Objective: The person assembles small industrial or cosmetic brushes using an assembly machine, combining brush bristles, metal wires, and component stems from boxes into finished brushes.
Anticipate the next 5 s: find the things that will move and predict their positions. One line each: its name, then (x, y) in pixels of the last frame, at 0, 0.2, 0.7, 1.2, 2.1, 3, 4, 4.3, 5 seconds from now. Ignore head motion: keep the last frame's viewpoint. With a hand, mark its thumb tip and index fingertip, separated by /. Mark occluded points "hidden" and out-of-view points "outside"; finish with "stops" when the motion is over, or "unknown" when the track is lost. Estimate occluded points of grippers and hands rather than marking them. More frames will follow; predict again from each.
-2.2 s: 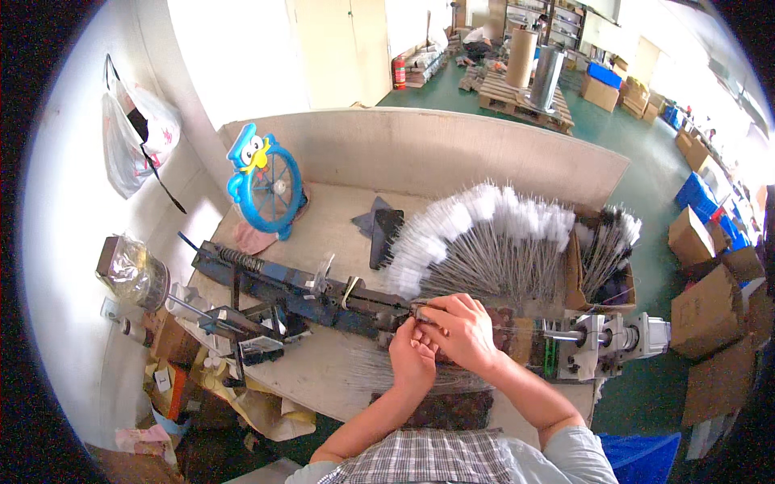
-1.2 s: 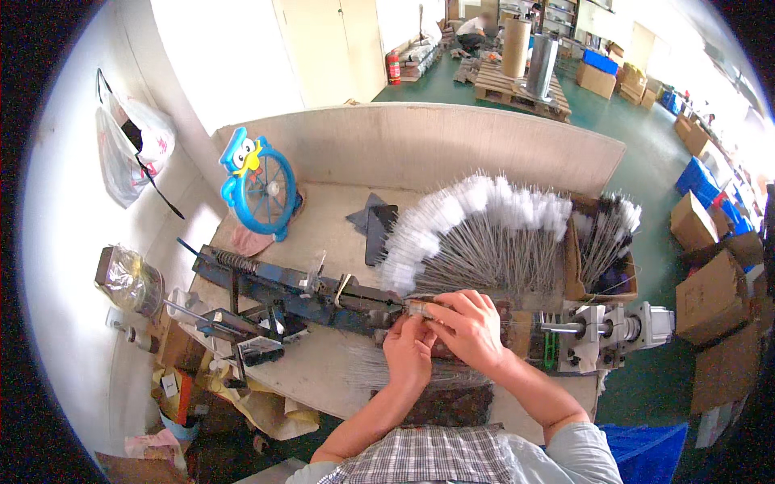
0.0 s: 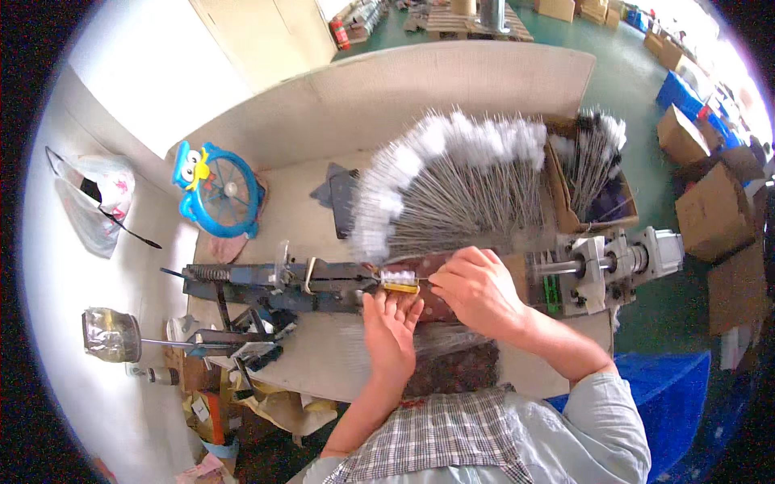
small brass bristle comb: (400, 288) (416, 288) (416, 288) (416, 288) (416, 288) hidden hidden (413, 296) (431, 275)
white-wrapped clamp lever: hidden (374, 316) (374, 316) (374, 316) (374, 316) (322, 321) (381, 311) (373, 316) (373, 316)
wire brush stem with white bristles: (453, 276) (453, 276) (453, 276) (453, 276) (473, 282) hidden hidden hidden hidden
wire brush stem: hidden hidden hidden hidden (480, 197) (452, 277) stops
white bristle tuft: (398, 277) (398, 277) (398, 277) (398, 277) (425, 297) hidden hidden hidden hidden
left hand: (366, 300)/(396, 284) (375, 317)/(389, 304) (225, 381)/(240, 382) (362, 330)/(374, 326) (504, 283)/(502, 270) (336, 316)/(362, 321) (401, 316)/(391, 315) (297, 331)/(307, 332) (399, 308)/(408, 310)
right hand: (443, 296)/(440, 283) (448, 320)/(441, 311) (454, 340)/(448, 336) (487, 330)/(478, 323) (538, 250)/(530, 244) (382, 283)/(387, 279) (415, 293)/(411, 286) (429, 302)/(418, 295) (448, 275)/(445, 264)

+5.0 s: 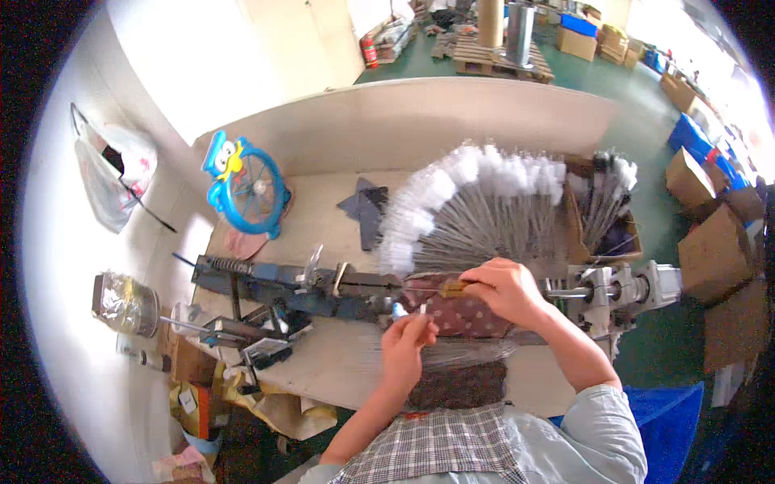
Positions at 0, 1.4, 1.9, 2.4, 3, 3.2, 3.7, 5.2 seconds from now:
small brass bristle comb: (453, 289) (429, 291) (423, 291) (418, 291) (423, 291) (421, 292) (426, 291) (433, 303)
white bristle tuft: (423, 310) (418, 288) (417, 288) (419, 287) (421, 288) (418, 289) (424, 287) (439, 290)
left hand: (419, 318)/(427, 321) (402, 289)/(427, 292) (402, 296)/(415, 293) (419, 293)/(419, 290) (422, 295)/(422, 290) (418, 296)/(419, 293) (418, 295)/(422, 292) (237, 375)/(247, 373)
right hand: (471, 289)/(469, 279) (432, 291)/(433, 282) (427, 305)/(425, 284) (439, 304)/(434, 283) (441, 303)/(435, 286) (436, 305)/(430, 288) (437, 303)/(437, 282) (465, 358)/(465, 353)

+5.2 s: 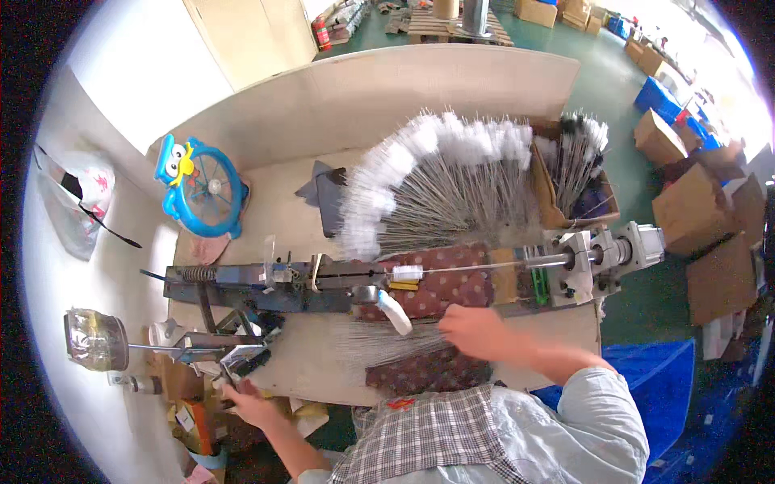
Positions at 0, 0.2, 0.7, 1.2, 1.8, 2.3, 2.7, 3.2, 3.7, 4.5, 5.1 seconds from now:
white-wrapped clamp lever: (395, 312) (395, 312) (400, 304) (357, 318) (357, 318) (357, 318) (357, 318) hidden hidden (316, 315) (385, 308)
wire brush stem: (455, 269) (455, 269) (455, 269) (457, 283) (454, 268) (453, 258) (451, 251) (428, 192) (432, 190) hidden hidden
wire brush stem: hidden hidden hidden hidden hidden (465, 319) (499, 220) (482, 202) (449, 244) (445, 268) (445, 269)
white bristle tuft: (407, 272) (407, 272) (407, 272) (418, 295) hidden hidden hidden hidden hidden hidden hidden
left hand: (223, 385)/(233, 381) (271, 372)/(275, 366) (398, 288)/(412, 295) (470, 304)/(469, 297) (451, 222)/(453, 216) (418, 303)/(417, 295) (435, 260)/(433, 252) (417, 196)/(417, 189) (424, 192)/(424, 185) (329, 311)/(349, 319) (385, 303)/(381, 312)
right hand: (446, 337)/(445, 331) (435, 340)/(435, 336) (469, 329)/(463, 323) (472, 327)/(460, 316) (488, 326)/(479, 316) (527, 311)/(520, 298) (554, 243)/(546, 239) (548, 237)/(544, 232) (508, 256)/(507, 252) (387, 280)/(384, 274) (396, 298)/(388, 287)

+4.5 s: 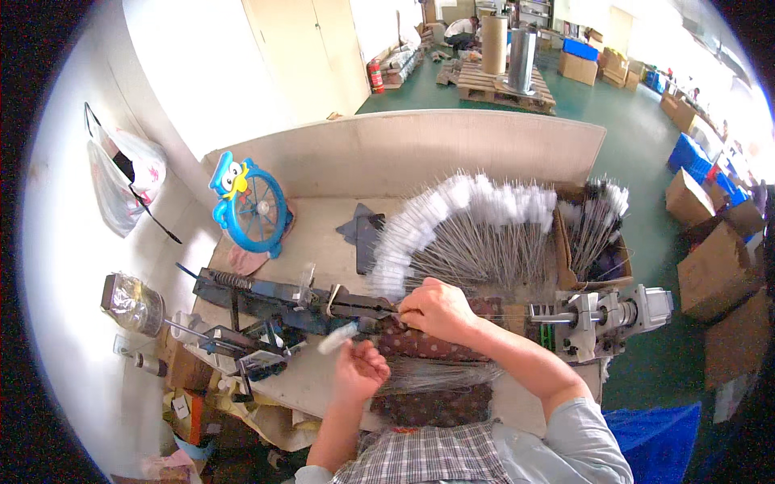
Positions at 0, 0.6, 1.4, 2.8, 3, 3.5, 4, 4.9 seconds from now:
small brass bristle comb: (422, 324) (422, 324) (422, 324) (441, 341) (462, 308) (466, 328) (464, 327) (424, 316)
white-wrapped clamp lever: (338, 338) (402, 343) stops
white bristle tuft: hidden hidden hidden (301, 350) (329, 351) (442, 311) (452, 315) (410, 312)
left hand: (350, 339)/(366, 348) (402, 340)/(397, 347) (348, 365)/(344, 359) (295, 356)/(299, 358) (335, 361)/(339, 364) (437, 319)/(442, 318) (446, 325)/(452, 324) (407, 317)/(421, 326)
right hand: (407, 318)/(405, 312) (412, 334)/(407, 324) (445, 277)/(448, 277) (456, 342)/(446, 332) (477, 310)/(471, 298) (480, 325)/(475, 315) (476, 325)/(471, 315) (426, 309)/(428, 303)

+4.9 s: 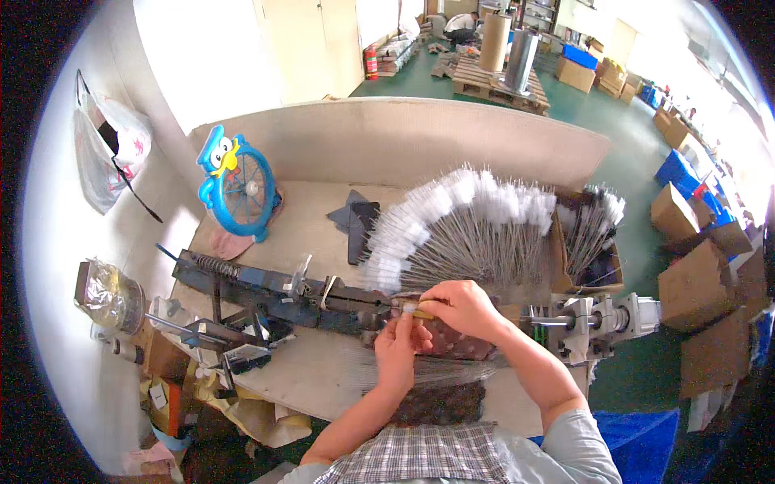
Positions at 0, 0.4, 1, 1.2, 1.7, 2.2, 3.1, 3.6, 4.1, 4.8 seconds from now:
small brass bristle comb: (423, 313) (412, 312) (412, 310) (407, 312) (413, 313) stops
white bristle tuft: (408, 309) (404, 308) (413, 306) (405, 307) (411, 308) (411, 308) (427, 307) stops
left hand: (406, 314)/(419, 323) (387, 315)/(405, 310) (411, 314)/(412, 311) (405, 315)/(407, 314) (402, 315)/(407, 316) (410, 317)/(409, 311) (377, 318)/(405, 310) (234, 372)/(250, 369) (264, 370)/(274, 370) (394, 357)/(418, 385)
right hand: (426, 307)/(427, 300) (411, 322)/(416, 302) (435, 323)/(430, 308) (422, 325)/(418, 309) (420, 321)/(420, 302) (427, 323)/(426, 308) (455, 329)/(456, 319) (460, 389)/(462, 384) (499, 395)/(493, 388) (561, 376)/(562, 370)

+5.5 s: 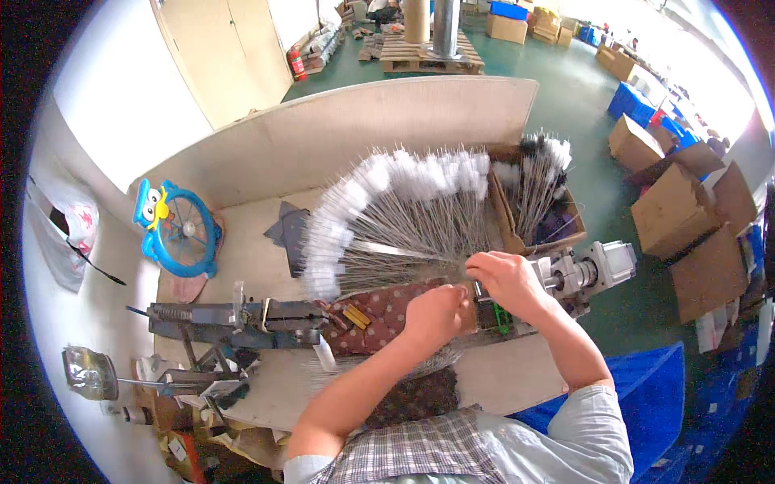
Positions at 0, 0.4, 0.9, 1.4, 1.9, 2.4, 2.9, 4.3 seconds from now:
small brass bristle comb: (356, 316) (356, 316) (356, 316) (356, 316) (356, 316) (370, 328) (382, 339) (364, 314)
white-wrapped clamp lever: (325, 355) (325, 355) (325, 355) (271, 351) (348, 345) (342, 347) (342, 347) hidden
wire brush stem: (460, 301) (411, 265) hidden hidden hidden hidden hidden hidden
wire brush stem: (408, 253) (401, 286) (377, 302) (406, 305) stops
white bristle tuft: hidden hidden hidden hidden hidden hidden (259, 361) (347, 313)
left hand: (464, 305)/(460, 297) (413, 275)/(413, 275) (399, 287)/(399, 278) (268, 343)/(297, 353) (353, 335)/(356, 338) (316, 349)/(315, 351) (252, 371)/(257, 373) (346, 317)/(364, 322)
right hand: (475, 273)/(472, 267) (465, 296)/(463, 291) (418, 308)/(418, 297) (338, 317)/(339, 313) (362, 321)/(359, 318) (372, 337)/(368, 323) (391, 346)/(384, 335) (358, 308)/(360, 304)

